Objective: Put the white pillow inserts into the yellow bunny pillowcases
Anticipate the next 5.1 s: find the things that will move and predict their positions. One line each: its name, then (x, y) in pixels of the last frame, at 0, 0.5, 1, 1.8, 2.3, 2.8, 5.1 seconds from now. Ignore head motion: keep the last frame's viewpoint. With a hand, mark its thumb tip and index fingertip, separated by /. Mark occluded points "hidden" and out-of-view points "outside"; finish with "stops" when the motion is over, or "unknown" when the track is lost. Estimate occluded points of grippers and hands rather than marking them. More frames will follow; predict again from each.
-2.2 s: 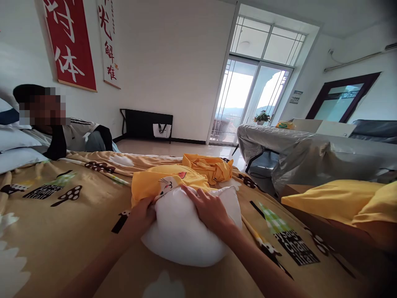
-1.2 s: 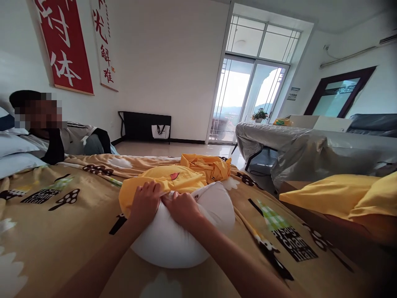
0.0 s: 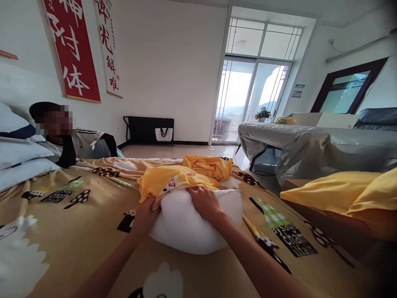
white pillow insert: (189, 219) (206, 216) (203, 216) (199, 219) (192, 225) (201, 236) hidden
yellow bunny pillowcase: (171, 180) (183, 172) (181, 173) (174, 179) (169, 184) (170, 189) (217, 208)
left hand: (160, 204)/(156, 208) (177, 197)/(178, 194) (170, 194)/(169, 199) (175, 200)/(176, 202) (168, 197)/(169, 194) (164, 213)/(166, 212) (191, 235)/(195, 237)
right hand: (193, 194)/(189, 192) (218, 191)/(212, 187) (215, 192)/(210, 188) (207, 193)/(203, 192) (183, 201)/(183, 202) (182, 222)/(182, 216) unknown

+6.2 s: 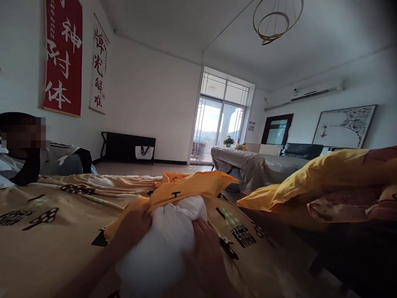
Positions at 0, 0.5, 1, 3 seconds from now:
white pillow insert: (164, 242) (152, 230) (171, 221) (181, 201)
yellow bunny pillowcase: (177, 192) (165, 181) (165, 186) (168, 180)
left hand: (149, 216)/(152, 215) (140, 217)/(138, 221) (159, 209)/(159, 213) (152, 184)/(158, 186)
right hand: (188, 246)/(194, 224) (160, 198)/(160, 197) (173, 234)/(167, 224) (138, 206)/(137, 198)

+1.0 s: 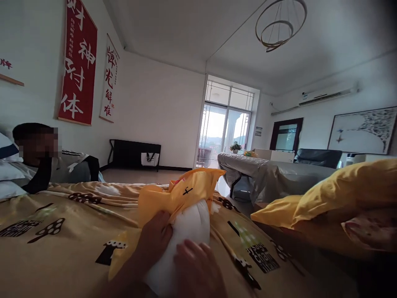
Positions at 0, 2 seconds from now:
white pillow insert: (183, 240) (192, 215)
left hand: (168, 224)/(168, 228) (161, 196)/(167, 199)
right hand: (186, 257)/(178, 243) (146, 221)/(145, 211)

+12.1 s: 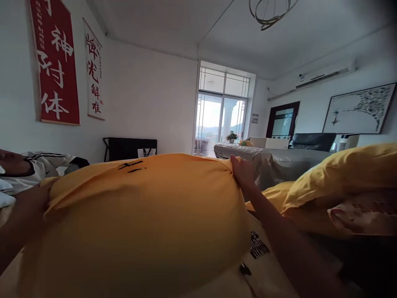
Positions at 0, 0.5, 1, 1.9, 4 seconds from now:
white pillow insert: hidden (147, 164) (153, 209) (162, 189) hidden
yellow bunny pillowcase: (143, 219) (166, 188) (165, 240) (162, 230) (137, 245)
right hand: (230, 153)/(228, 167) (239, 180)/(242, 191) (220, 214)/(218, 213) (198, 194)/(204, 199) (242, 222)/(239, 207)

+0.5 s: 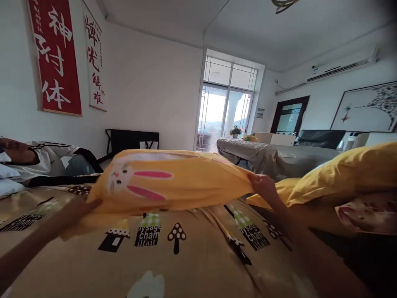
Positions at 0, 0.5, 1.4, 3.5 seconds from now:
white pillow insert: (152, 157) (157, 202) (167, 183) hidden
yellow bunny pillowcase: (171, 182) (169, 233) (167, 223) (143, 237)
right hand: (246, 178)/(249, 189) (224, 210)/(222, 210) (203, 189)/(209, 195) (250, 220)/(247, 205)

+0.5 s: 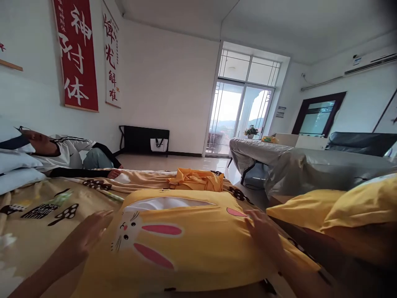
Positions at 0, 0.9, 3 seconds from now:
white pillow insert: (167, 204) (178, 184) hidden
yellow bunny pillowcase: (180, 240) (178, 231) (151, 246)
left hand: (110, 224)/(118, 211) (146, 184)/(132, 190) unknown
right hand: (243, 220)/(240, 219) (219, 195)/(226, 201) (286, 243)/(280, 223)

